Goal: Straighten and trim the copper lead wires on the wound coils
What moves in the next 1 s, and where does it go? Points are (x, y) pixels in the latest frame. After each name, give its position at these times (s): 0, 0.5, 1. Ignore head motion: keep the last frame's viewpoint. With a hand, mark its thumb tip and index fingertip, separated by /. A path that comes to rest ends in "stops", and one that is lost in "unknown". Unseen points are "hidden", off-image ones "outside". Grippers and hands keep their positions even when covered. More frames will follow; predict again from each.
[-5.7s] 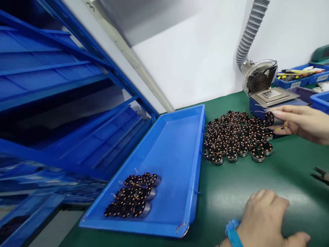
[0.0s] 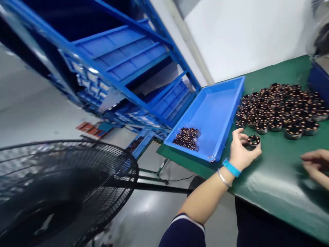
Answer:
copper-wound coil: (252, 142) (297, 147) (296, 164)
left hand: (266, 148)/(246, 130) (314, 162)/(302, 144) (309, 175)/(306, 166)

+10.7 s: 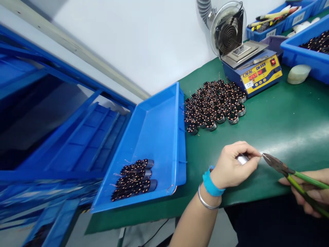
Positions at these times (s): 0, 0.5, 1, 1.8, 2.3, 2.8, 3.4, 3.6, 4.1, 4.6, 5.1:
copper-wound coil: (243, 160) (247, 162) (244, 163) (245, 164) (244, 167) (240, 158) (239, 165) (239, 168) (239, 171) (240, 171) (241, 174)
green-handled cutting pliers: hidden hidden (294, 132) (281, 119) stops
left hand: (274, 163)/(261, 165) (280, 171)/(263, 168) (272, 155)/(253, 154) (259, 139)/(254, 151) (267, 146)/(258, 155) (271, 147)/(255, 156) (269, 147)/(254, 156) (262, 142)/(252, 152) (263, 145)/(254, 153) (264, 148)/(255, 154) (267, 149)/(258, 157)

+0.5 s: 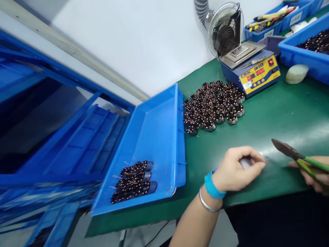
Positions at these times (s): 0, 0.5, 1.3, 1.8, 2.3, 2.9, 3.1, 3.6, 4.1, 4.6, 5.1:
copper-wound coil: (246, 163) (244, 164) (244, 165) (243, 168) (239, 159) (238, 166) (238, 169) (238, 172) (239, 172) (240, 175) (241, 175)
green-handled cutting pliers: hidden (293, 133) (278, 120) stops
left hand: (280, 172)/(263, 169) (271, 156)/(252, 155) (257, 139)/(253, 152) (266, 147)/(257, 156) (270, 148)/(254, 157) (268, 148)/(253, 157) (260, 143)/(251, 153) (261, 146)/(253, 154) (263, 149)/(254, 155) (266, 150)/(257, 158) (268, 151)/(257, 159)

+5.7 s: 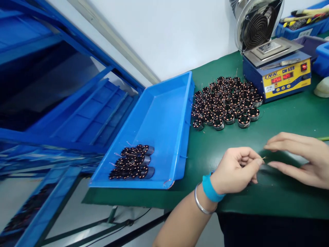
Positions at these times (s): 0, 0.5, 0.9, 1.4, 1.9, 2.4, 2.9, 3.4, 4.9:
copper-wound coil: (244, 167) (242, 167) (245, 168) (241, 167) (245, 169) (250, 183) (250, 183) (244, 168) (249, 179)
left hand: (283, 165)/(262, 170) (282, 165)/(260, 170) (269, 166)/(261, 173) (275, 162)/(259, 169) (275, 165)/(261, 172) (282, 166)/(259, 171) (279, 165)/(258, 172) (276, 157)/(254, 164) (278, 160)/(256, 161)
right hand: (270, 160)/(265, 160) (267, 160)/(267, 162) (266, 159)/(270, 170) (268, 158)/(267, 161) (265, 156)/(271, 172) (272, 160)/(263, 163) (270, 159)/(263, 163) (269, 152)/(265, 153) (267, 156)/(264, 163)

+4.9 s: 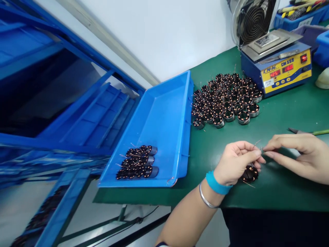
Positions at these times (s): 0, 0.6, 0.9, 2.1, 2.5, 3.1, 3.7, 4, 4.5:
copper-wound coil: (249, 174) (249, 173) (249, 175) (248, 175) (249, 177) (252, 176) (250, 177) (245, 165) (249, 171)
left hand: (278, 154)/(257, 157) (278, 154)/(257, 157) (281, 157)/(258, 159) (280, 156)/(256, 159) (279, 157)/(258, 160) (289, 162)/(260, 161) (285, 159)/(259, 161) (282, 159)/(260, 162) (287, 161)/(260, 162)
right hand: (267, 151)/(265, 158) (268, 151)/(265, 157) (268, 151)/(265, 156) (268, 152)/(261, 155) (268, 154)/(264, 157) (265, 158)/(265, 167) (272, 156)/(264, 159) (264, 154)/(269, 164) (265, 157)/(270, 165)

